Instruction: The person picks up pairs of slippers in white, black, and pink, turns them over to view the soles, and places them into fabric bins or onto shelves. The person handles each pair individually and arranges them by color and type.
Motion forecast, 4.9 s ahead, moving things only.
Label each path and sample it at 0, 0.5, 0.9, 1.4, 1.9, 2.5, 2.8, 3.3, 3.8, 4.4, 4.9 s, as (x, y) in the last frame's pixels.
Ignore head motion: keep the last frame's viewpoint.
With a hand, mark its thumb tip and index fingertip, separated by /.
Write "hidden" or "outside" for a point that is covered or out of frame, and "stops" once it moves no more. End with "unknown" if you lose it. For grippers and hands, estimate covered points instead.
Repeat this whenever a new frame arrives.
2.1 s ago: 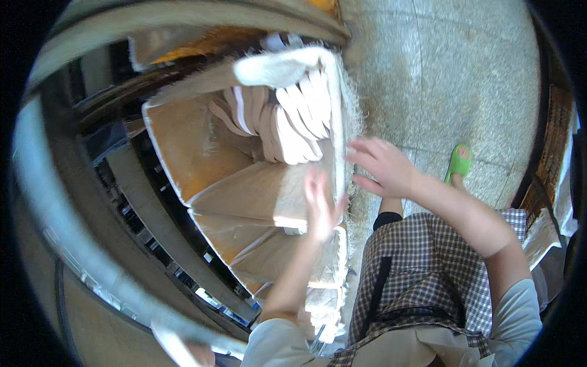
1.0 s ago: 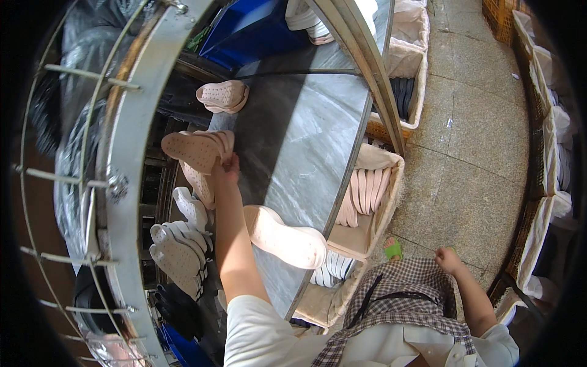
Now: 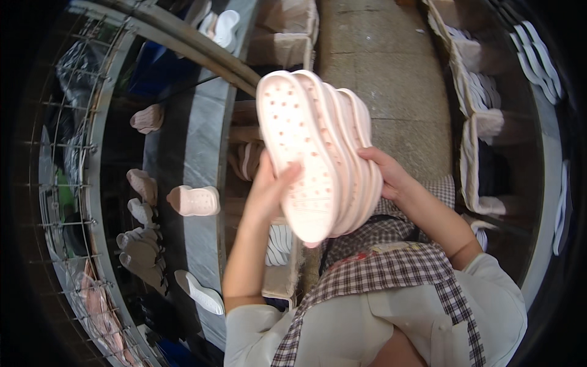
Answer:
stack of pink shoe soles: (317, 156) (332, 172) (330, 179) (332, 176) (332, 178) (331, 164) (331, 161) (329, 132) (320, 122) (317, 123) (308, 158)
left hand: (299, 166)/(286, 142) (309, 146)/(319, 152) (316, 152)/(331, 157) (318, 154)/(330, 158) (319, 158)/(333, 159) (307, 141)/(319, 142) (312, 137)/(327, 141) (302, 140)/(305, 124) (299, 149)/(292, 124) (294, 160)/(284, 131) (304, 165)/(291, 138)
right hand: (361, 151)/(341, 150) (370, 160)/(347, 170) (373, 162)/(352, 172) (379, 156)/(358, 167) (374, 157)/(353, 167) (374, 147)/(351, 158) (375, 145)/(352, 157) (361, 155)/(372, 123) (360, 175)/(379, 113) (360, 177)/(371, 112) (360, 153)/(358, 107)

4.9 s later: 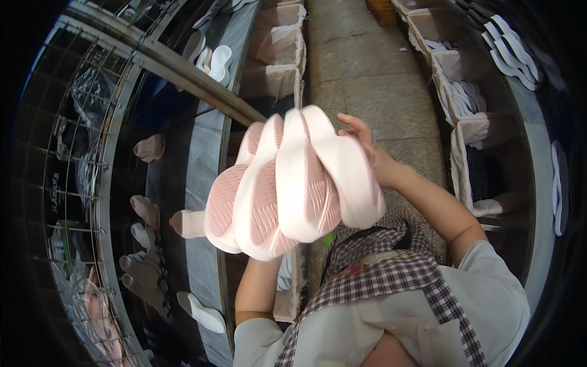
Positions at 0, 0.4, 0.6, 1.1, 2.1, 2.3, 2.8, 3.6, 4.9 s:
stack of pink shoe soles: (293, 182) (298, 189) (291, 194) (294, 195) (278, 203) (276, 200) (304, 200) (310, 201) (301, 186)
left hand: (289, 189)/(277, 165) (284, 174)/(288, 156) (283, 186)/(289, 167) (271, 184)/(286, 165) (249, 200)/(266, 177) (241, 205)/(265, 178) (296, 212)/(280, 182) (291, 191)/(295, 167) (283, 193)/(284, 177)
right hand: (341, 173)/(332, 131) (348, 176)/(331, 156) (332, 202)/(323, 163) (350, 185)/(326, 162) (343, 191)/(316, 175) (343, 188)/(318, 173) (328, 219)/(326, 174) (328, 216)/(332, 155) (310, 204)/(321, 160)

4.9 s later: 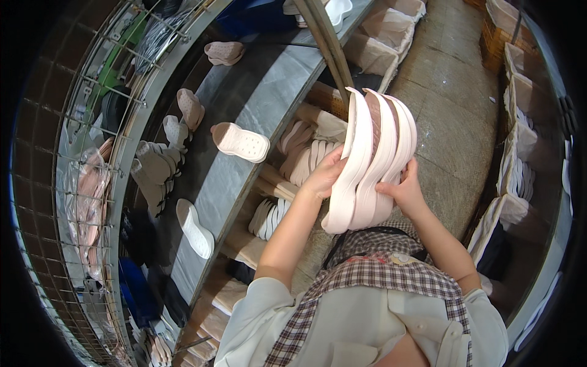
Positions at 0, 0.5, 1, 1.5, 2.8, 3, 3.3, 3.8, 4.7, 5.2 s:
stack of pink shoe soles: (371, 162) (322, 133) (385, 156) (261, 113) (244, 134) stops
pair of pink shoe soles: (190, 108) (190, 108) (190, 108) (190, 108) (245, 65) (346, 104) (376, 155) (386, 183) (387, 146) (372, 161)
single pink shoe sole: hidden (306, 130) (273, 79) stops
left hand: (354, 159)/(359, 145) (282, 119)/(294, 114) (224, 94)/(229, 92) (227, 145)/(230, 153) (206, 105)/(217, 94) (306, 162)/(306, 134) (369, 146)/(365, 128) (400, 162)/(411, 168) (388, 160)/(390, 143) (385, 156)/(390, 151)
right hand: (375, 184)/(400, 151) (365, 144)/(378, 128) (390, 160)/(391, 148) (255, 85)/(251, 103) (292, 96)/(297, 88) (382, 112)/(370, 93) (420, 155)/(408, 132) (424, 176)/(397, 181) (420, 179)/(414, 151) (415, 187)/(414, 159)

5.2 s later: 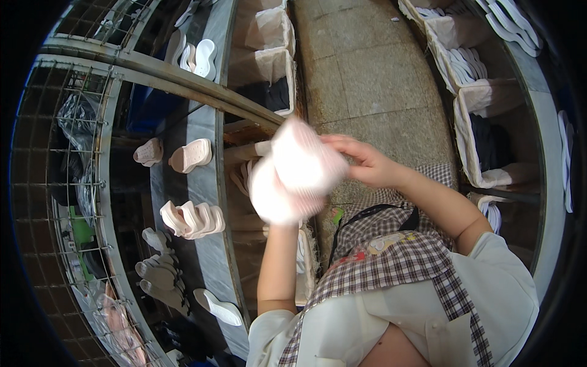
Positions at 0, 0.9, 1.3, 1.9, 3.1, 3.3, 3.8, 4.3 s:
stack of pink shoe soles: (193, 219) (193, 219) (193, 219) (193, 219) (180, 211) (183, 212) (270, 205) (238, 197)
pair of pink shoe soles: (295, 172) (301, 157) (312, 163) (311, 158) (339, 159) (349, 158) (331, 179) (278, 204)
left hand: (297, 164)/(304, 154) (245, 178)/(284, 145) (306, 166)/(297, 148) (172, 241)/(198, 240) (162, 200)/(167, 187) (169, 200)/(155, 190) (266, 203)/(259, 201) (234, 201)/(217, 198)
right hand: (342, 170)/(320, 150) (377, 129)/(342, 127) (323, 174)/(320, 149) (318, 152)/(309, 153) (355, 147)/(326, 154) (364, 147)/(338, 155) (338, 177)/(335, 177) (290, 213)/(292, 202)

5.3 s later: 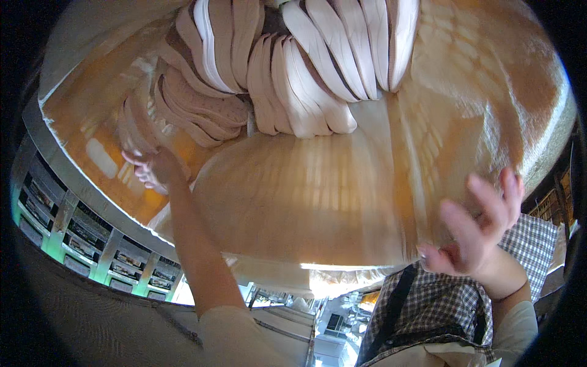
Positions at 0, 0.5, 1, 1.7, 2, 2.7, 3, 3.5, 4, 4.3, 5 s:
stack of pink shoe soles: (147, 138) (178, 118) (191, 107) hidden hidden hidden hidden hidden hidden hidden hidden
left hand: (162, 152)/(121, 154) (181, 108)/(147, 115) (201, 96)/(175, 109) unknown
right hand: (425, 248)/(441, 203) (443, 258)/(452, 237) (456, 273)/(460, 262) (557, 245)/(559, 235) unknown

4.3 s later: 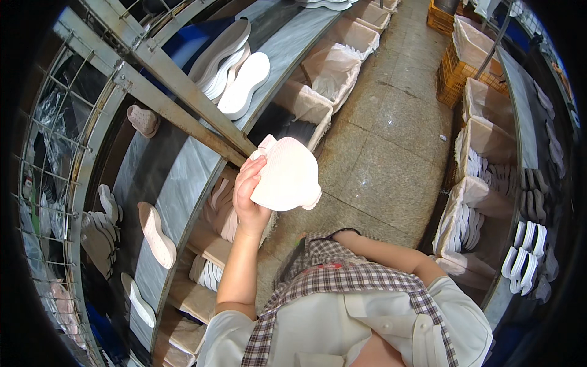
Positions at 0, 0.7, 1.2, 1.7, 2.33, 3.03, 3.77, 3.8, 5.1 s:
single pink shoe sole: (285, 174) (274, 161) (306, 161) (314, 161) (296, 144) (296, 97) (267, 79) (266, 79) (262, 83)
thin red pen: hidden hidden (333, 163) (388, 146) hidden hidden hidden hidden hidden
left hand: (276, 179)/(258, 178) (263, 162)/(243, 147) (298, 160)/(282, 139) (309, 160)/(290, 140) (293, 144)/(275, 130) (285, 81)/(280, 72) (221, 90)/(216, 94) (214, 90)/(205, 94) (183, 91)/(185, 105)
right hand: (338, 246)/(336, 245) (352, 229)/(351, 224) (311, 149)/(309, 159) (382, 138)/(374, 140) (370, 223)/(368, 224) (311, 98)/(310, 94) (274, 67)/(273, 75) (272, 67)/(270, 76) (239, 27)/(240, 45)

